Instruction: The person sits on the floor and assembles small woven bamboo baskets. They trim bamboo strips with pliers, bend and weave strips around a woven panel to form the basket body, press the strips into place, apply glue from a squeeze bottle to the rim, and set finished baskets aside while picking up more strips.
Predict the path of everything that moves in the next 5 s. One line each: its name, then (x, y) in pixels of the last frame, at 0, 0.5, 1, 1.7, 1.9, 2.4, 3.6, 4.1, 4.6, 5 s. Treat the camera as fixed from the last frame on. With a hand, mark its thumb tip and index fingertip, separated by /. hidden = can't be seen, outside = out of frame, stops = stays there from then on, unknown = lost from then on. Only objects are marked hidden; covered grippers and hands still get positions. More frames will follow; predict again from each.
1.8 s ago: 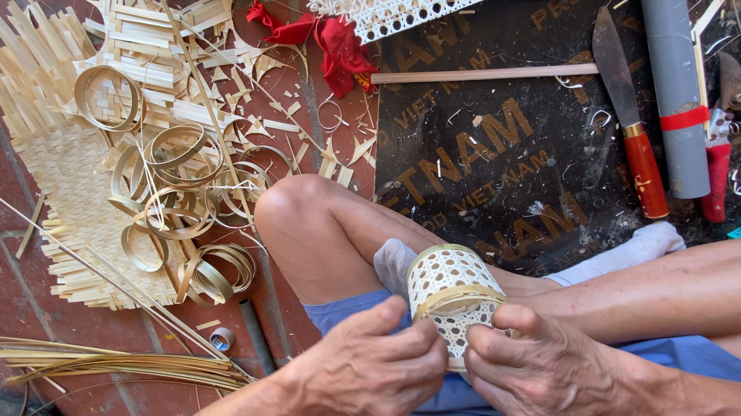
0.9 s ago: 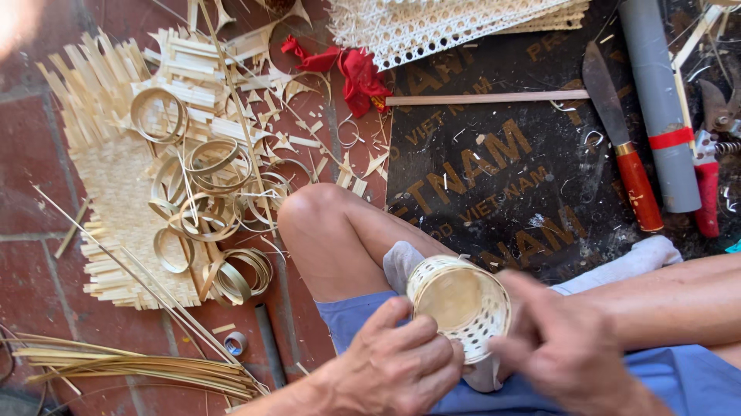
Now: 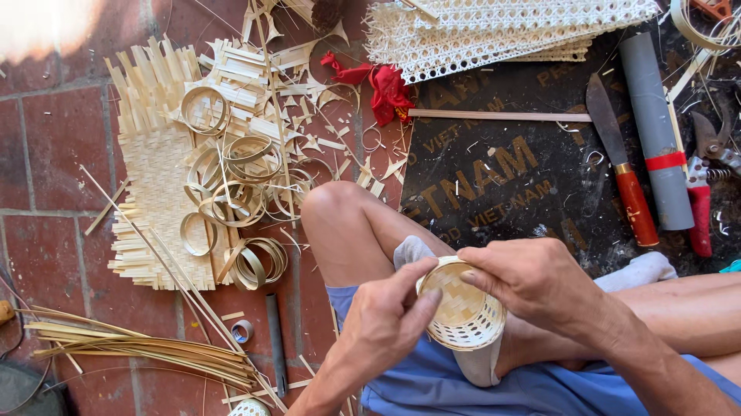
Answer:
small woven bamboo basket: (462, 303) (468, 276) (463, 265) (470, 253) (500, 229) (505, 216) (510, 218) (516, 217) (515, 231) (510, 228)
left hand: (432, 296)/(432, 265) (439, 253)/(441, 231) (433, 244)/(436, 225) (449, 296)/(424, 245) (478, 253)/(469, 220) (489, 229)/(472, 192) (504, 188)/(499, 181) (509, 183)/(501, 183) (491, 202)/(491, 192) (491, 188)/(486, 182)
right hand: (470, 278)/(467, 257) (487, 259)/(489, 242) (484, 231)/(489, 233) (500, 293)/(510, 250) (528, 234)/(529, 208) (530, 228)/(541, 217) (529, 216)/(537, 208) (533, 213)/(541, 204) (527, 218)/(543, 202) (511, 194)/(525, 189)

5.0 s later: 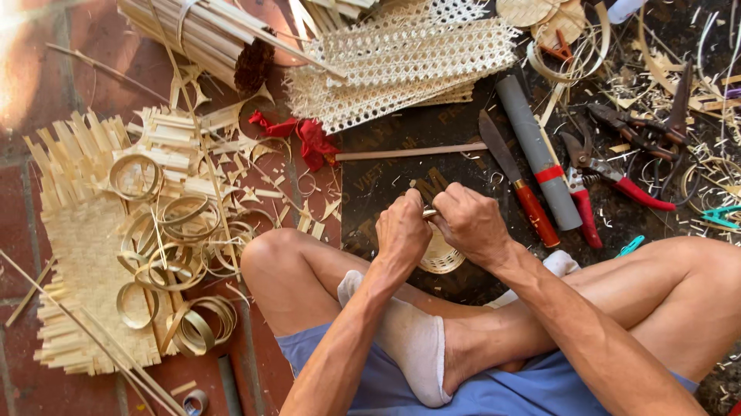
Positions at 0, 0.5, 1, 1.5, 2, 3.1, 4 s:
small woven bamboo basket: (440, 245) (436, 234) (438, 238) (453, 242) (430, 251) (397, 315) (402, 332)
left hand: (420, 212)/(414, 207) (417, 212)/(409, 202) (416, 207)/(415, 198) (433, 279)/(442, 199) (408, 281)/(395, 230) (415, 354)/(381, 267) (402, 348)/(398, 325)
right hand: (433, 214)/(442, 209) (437, 200)/(444, 195) (436, 201)/(441, 193) (429, 216)/(445, 208) (445, 224)/(455, 212) (435, 297)/(429, 290) (409, 359)/(391, 317)

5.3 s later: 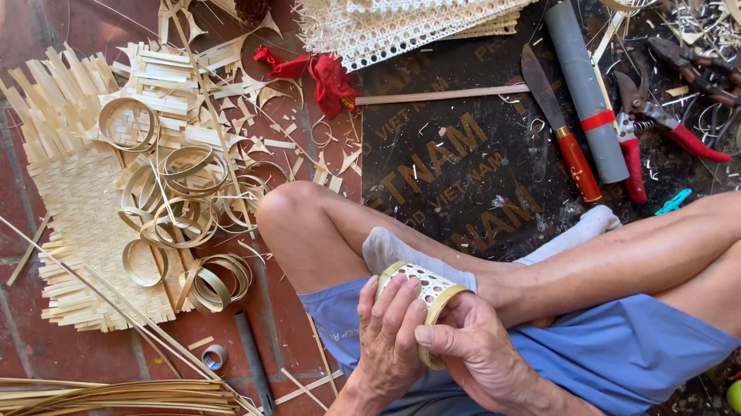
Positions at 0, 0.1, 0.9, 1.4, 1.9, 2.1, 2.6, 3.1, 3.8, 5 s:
small woven bamboo basket: (425, 305) (424, 307) (416, 305) (437, 319) (430, 314) (425, 311) (426, 313) (487, 199) (479, 185) (477, 191)
left hand: (436, 319)/(418, 301) (438, 323)/(413, 307) (430, 313)/(397, 292) (435, 367)/(405, 270) (450, 334)/(417, 293) (450, 332)/(419, 291) (451, 335)/(403, 276) (433, 236)/(422, 196) (448, 194)/(442, 177) (285, 100)/(282, 123)
right hand: (424, 333)/(405, 291) (431, 329)/(409, 290) (433, 332)/(417, 319) (438, 288)/(420, 266) (421, 340)/(405, 322) (421, 335)/(405, 309) (436, 335)/(419, 324) (521, 200)/(528, 172) (498, 198)/(500, 196) (525, 180)/(518, 177)

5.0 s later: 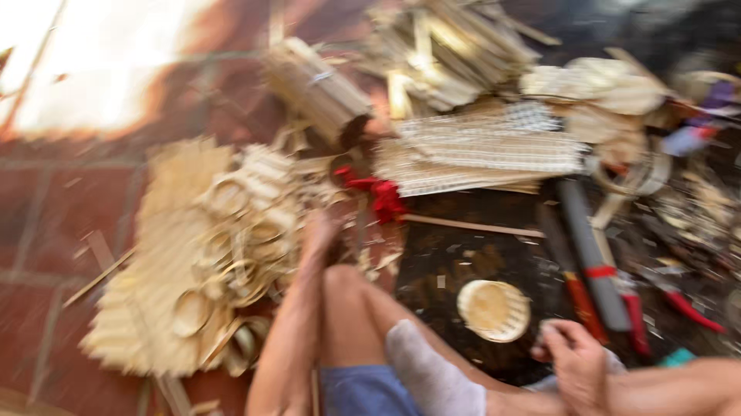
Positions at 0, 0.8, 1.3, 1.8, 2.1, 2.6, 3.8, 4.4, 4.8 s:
small woven bamboo basket: (494, 310) (494, 310) (494, 310) (494, 310) (494, 310) (494, 310) (506, 335) (514, 373) (518, 377)
long thin bamboo strip: hidden hidden hidden (586, 267) (618, 329) outside (523, 323) (521, 364) (519, 370)
left hand: (349, 210)/(342, 226) (400, 279)/(398, 277) (407, 266)/(406, 263) (461, 310)/(467, 299) (469, 347)/(466, 341) outside/(511, 408) (490, 311)/(487, 305) (485, 371)/(484, 364) (488, 389)/(495, 373)
right hand: (542, 318)/(536, 315) (657, 169)/(654, 183) (644, 158)/(647, 162) (681, 291)/(675, 284) (732, 361)/(734, 353) (541, 358)/(553, 359) (542, 340)/(531, 326) (537, 372)/(521, 355) (534, 380)/(516, 364)

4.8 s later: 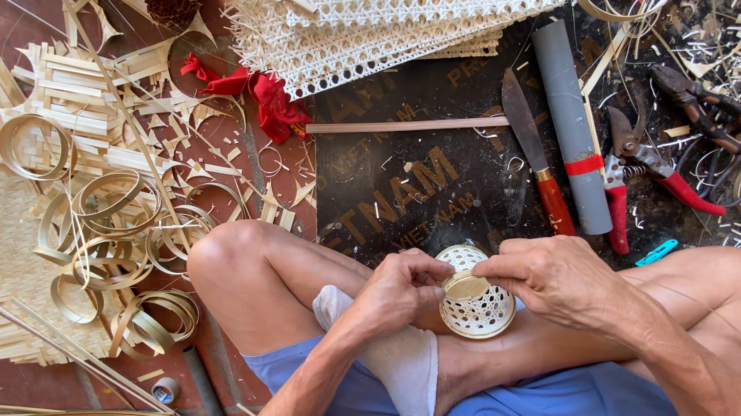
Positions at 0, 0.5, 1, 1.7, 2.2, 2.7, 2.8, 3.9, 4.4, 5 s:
small woven bamboo basket: (474, 295) (475, 296) (476, 297) (472, 297) (474, 292) (473, 293) (471, 292) (456, 287) (442, 282) (438, 282)
long thin bamboo strip: (477, 273) (619, 258) (470, 268) (460, 263) (626, 319) (563, 365) (559, 367) (552, 405) (442, 238) (429, 242)
left hand: (443, 295)/(451, 276) (445, 295)/(456, 274) (459, 277)/(448, 272) (451, 275)/(439, 268) (457, 265)/(443, 263) (452, 267)/(439, 266) (453, 266)/(439, 264) (450, 255)/(440, 248) (432, 252)/(422, 246) (424, 255)/(429, 242)
right hand: (492, 286)/(473, 269) (492, 280)/(484, 273) (473, 271)/(461, 261) (468, 269)/(456, 258) (461, 257)/(453, 251) (476, 257)/(471, 251) (474, 256)/(469, 251) (460, 246)/(460, 244) (447, 245)/(447, 239) (437, 242)/(438, 236)

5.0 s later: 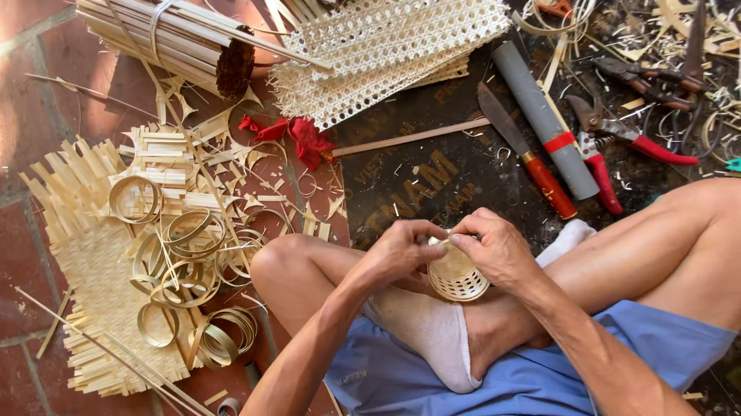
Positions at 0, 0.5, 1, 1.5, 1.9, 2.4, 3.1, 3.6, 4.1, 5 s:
small woven bamboo basket: (457, 268) (470, 271) (477, 274) (467, 268) (478, 268) (486, 272) (494, 264) stops
long thin bamboo strip: (446, 240) (595, 394) (465, 247) (467, 247) (468, 247) (470, 247) (527, 190) (555, 159) (534, 183) (541, 175)
left hand: (443, 252)/(446, 241) (448, 262)/(454, 247) (457, 260)/(453, 253) (439, 254)/(434, 255) (454, 266)/(447, 266) (461, 255)/(461, 252) (472, 262)/(475, 251) (482, 263)/(488, 258) (477, 269)/(477, 257) (471, 270)/(469, 256)
right hand: (452, 238)/(453, 234) (466, 244)/(467, 241) (480, 247)/(481, 243) (440, 245)/(441, 241) (470, 242)/(476, 238) (480, 243)/(484, 235) (476, 255)/(471, 256) (476, 252)/(473, 253) (477, 298)/(469, 279) (470, 294)/(470, 283)

